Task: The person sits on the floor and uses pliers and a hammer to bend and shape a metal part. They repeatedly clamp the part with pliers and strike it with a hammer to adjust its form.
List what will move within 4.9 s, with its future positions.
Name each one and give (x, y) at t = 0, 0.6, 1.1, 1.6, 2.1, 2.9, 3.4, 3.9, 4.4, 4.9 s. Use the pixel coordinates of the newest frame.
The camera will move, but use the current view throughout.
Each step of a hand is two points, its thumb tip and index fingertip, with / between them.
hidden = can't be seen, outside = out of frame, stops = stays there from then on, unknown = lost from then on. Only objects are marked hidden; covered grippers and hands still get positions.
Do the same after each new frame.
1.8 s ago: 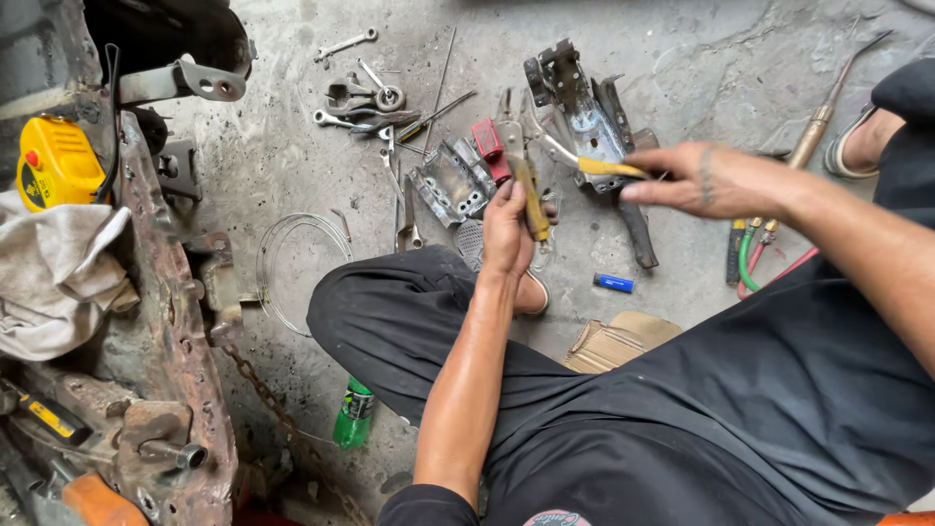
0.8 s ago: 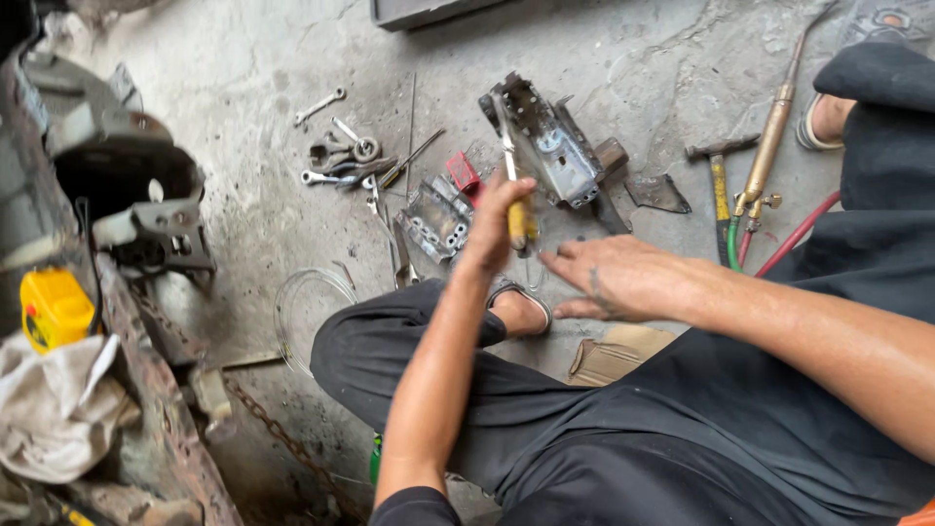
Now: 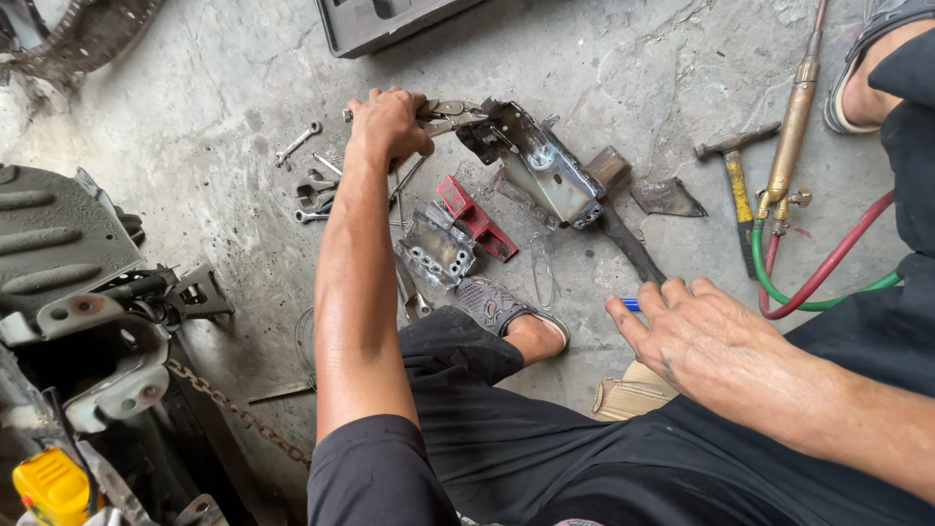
locking pliers with yellow handles: (424, 120) (406, 168) (443, 258) (531, 249) (521, 236) (532, 230) (582, 227) (621, 183) (611, 191) (576, 207)
large welded steel bracket with side tabs: (538, 162) (531, 171) (526, 138) (485, 170) (492, 142) (497, 126) (515, 120) (519, 121) (519, 121) (506, 127)
left hand: (425, 149)/(425, 119) (406, 191)/(399, 173) (450, 259)/(449, 266) (533, 225)/(555, 240) (522, 210)/(535, 230) (530, 204)/(548, 208) (586, 214)/(600, 207) (636, 212)/(616, 200) (626, 195)/(609, 202) (592, 205)/(590, 213)
right hand: (660, 346)/(612, 296) (655, 340)/(604, 291) (648, 350)/(598, 296) (603, 305)/(599, 264) (587, 293)/(590, 253) (534, 242)/(535, 232) (605, 234)/(597, 222) (637, 212)/(652, 187) (615, 209)/(624, 196) (582, 254)/(578, 215)

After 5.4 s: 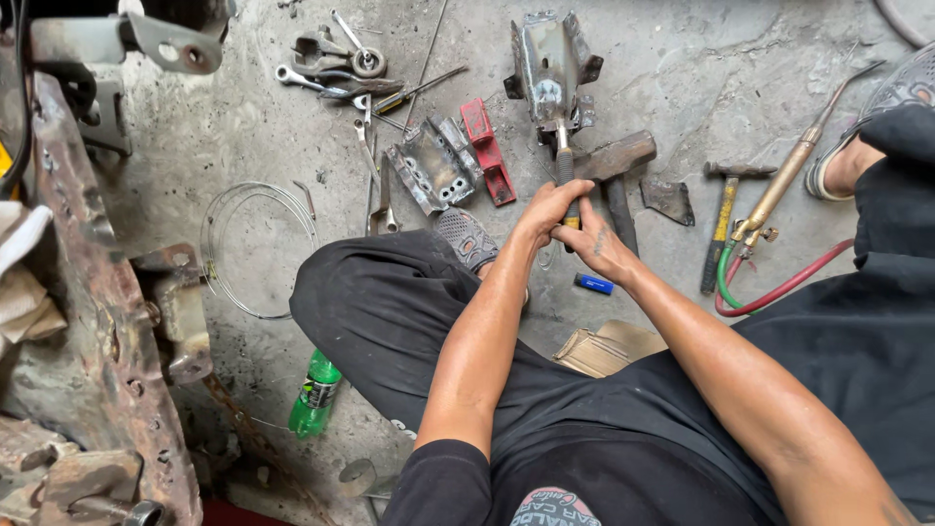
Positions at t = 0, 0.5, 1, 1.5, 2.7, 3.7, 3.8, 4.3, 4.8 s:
locking pliers with yellow handles: (565, 178) (564, 181) (557, 179) (561, 176) (555, 173) (555, 172) (555, 172) (552, 172) (547, 174)
left hand: (590, 178)/(580, 189) (583, 183)/(573, 192) (579, 181)/(573, 193) (579, 183)/(578, 191) (579, 185)/(567, 186) (579, 180)/(570, 186) (580, 182)/(569, 184) (577, 181)/(563, 186) (574, 188)/(567, 189)
right hand: (550, 229)/(567, 204) (582, 230)/(555, 251) (551, 235)/(555, 255) (560, 228)/(548, 250) (543, 232)/(559, 251) (550, 227)/(547, 252) (546, 227)/(552, 252) (544, 231)/(547, 255) (543, 235)/(555, 257)

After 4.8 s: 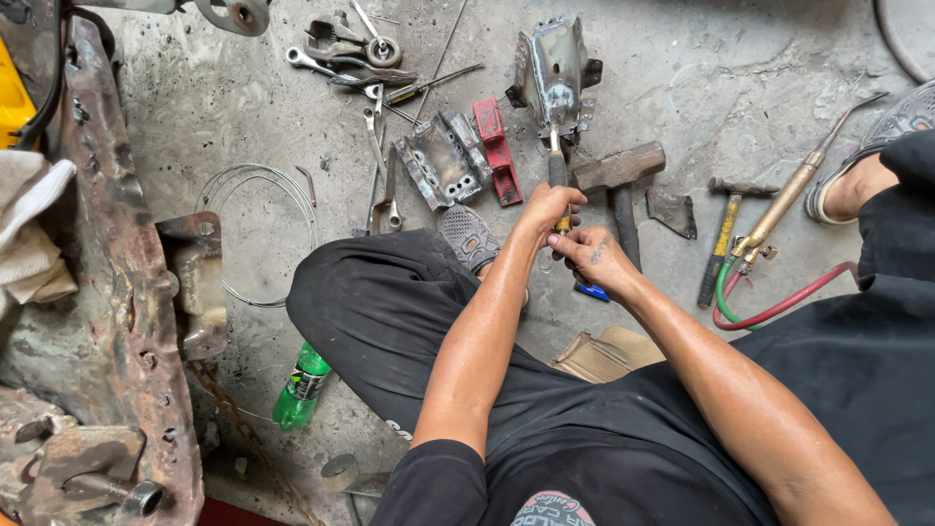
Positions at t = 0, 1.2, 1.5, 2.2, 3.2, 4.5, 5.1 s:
locking pliers with yellow handles: (558, 178) (564, 180) (564, 179) (557, 181) (577, 174) stops
left hand: (584, 195)/(575, 195) (588, 187)/(581, 191) (587, 189)/(582, 193) (572, 189)/(570, 197) (602, 174)/(598, 183) (591, 187)/(586, 192) (600, 181)/(595, 188)
right hand: (551, 239)/(561, 261) (557, 235)/(563, 257) (556, 238)/(558, 260) (548, 238)/(548, 264) (581, 230)/(575, 250) (562, 238)/(566, 259) (569, 234)/(576, 256)

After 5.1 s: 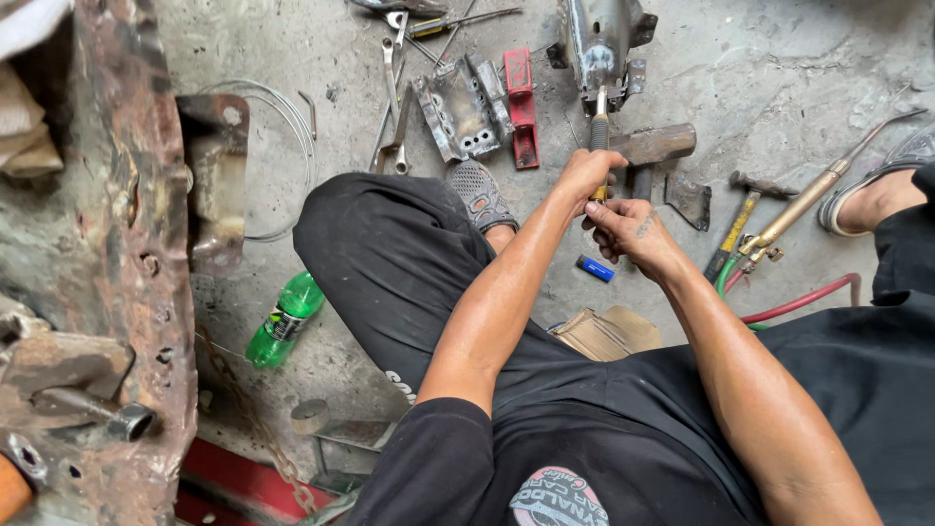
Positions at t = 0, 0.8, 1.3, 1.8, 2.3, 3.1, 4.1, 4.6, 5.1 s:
right hand: (589, 204)/(590, 229) (591, 203)/(580, 227) (591, 203)/(580, 225) (588, 206)/(578, 227) (580, 206)/(569, 228) (585, 208)/(578, 232) (583, 211)/(610, 230) (588, 204)/(586, 230) (588, 210)/(606, 234)

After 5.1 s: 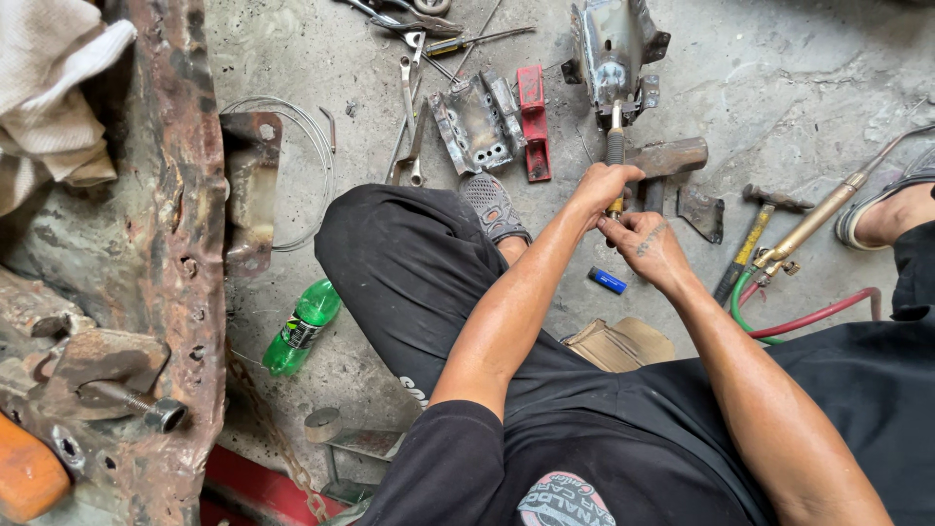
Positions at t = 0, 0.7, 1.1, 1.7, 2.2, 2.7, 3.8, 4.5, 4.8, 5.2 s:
locking pliers with yellow handles: (615, 158) (622, 159) (620, 162) (600, 162) (597, 165) (597, 170) (590, 162) (569, 166) (560, 151) (542, 135)
large welded steel bracket with side tabs: (614, 56) (615, 57) (617, 59) (614, 53) (631, 60) (648, 71) (663, 82) (664, 84) (668, 79) (662, 89)
left hand: (646, 167)/(636, 174) (652, 168)/(641, 182) (647, 179)/(637, 190) (624, 181)/(616, 186) (616, 188)/(603, 190) (609, 196)/(594, 195) (581, 182)/(578, 174) (555, 181)/(557, 172) (549, 169)/(549, 159) (527, 149)/(530, 141)
right hand: (601, 223)/(619, 246) (607, 228)/(629, 245) (609, 234)/(624, 245) (672, 220)/(687, 209) (884, 199)/(905, 182) (805, 224)/(819, 200) (774, 214)/(786, 188) (783, 222)/(795, 188) (776, 220)/(789, 185) (780, 221)/(792, 192)

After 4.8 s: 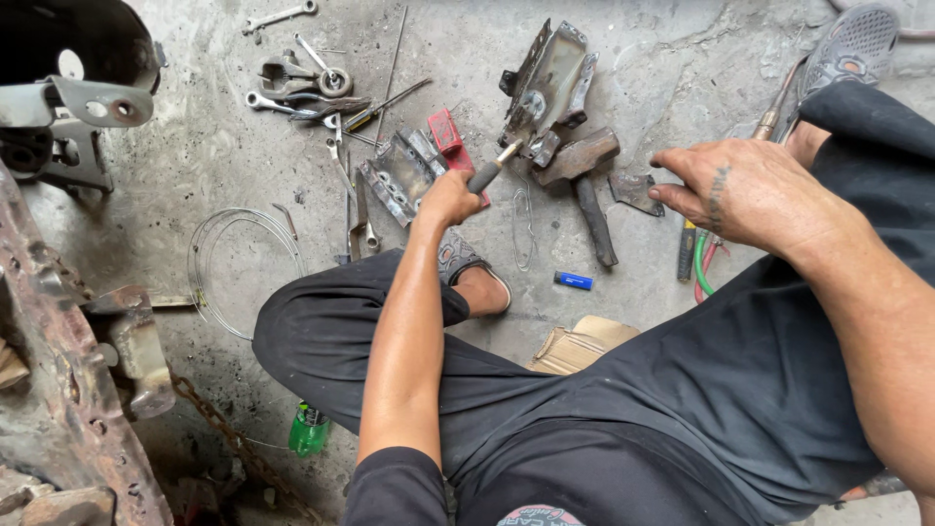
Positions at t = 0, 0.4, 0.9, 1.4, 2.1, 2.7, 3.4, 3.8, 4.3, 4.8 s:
locking pliers with yellow handles: (479, 181) (460, 172) (464, 170) (492, 183) (500, 193) (496, 192) (505, 193) (506, 193) (514, 193) (534, 192)
large welded steel bracket with side tabs: (549, 91) (550, 99) (549, 97) (519, 89) (517, 96) stops
left hand: (473, 201)/(473, 191) (449, 189)/(452, 179) (452, 188)/(455, 177) (497, 202)/(495, 199) (512, 214)/(507, 211) (508, 214)/(504, 211) (519, 214)/(512, 212) (519, 214)/(512, 212) (532, 212)/(523, 214) (553, 190)/(550, 201)
right hand: (655, 199)/(661, 162) (657, 199)/(666, 167) (661, 196)/(668, 163) (667, 183)/(676, 155) (666, 184)/(673, 156) (667, 183)/(676, 153) (667, 180)/(678, 151) (667, 180)/(676, 150) (667, 179)/(677, 148) (574, 245)/(583, 210)

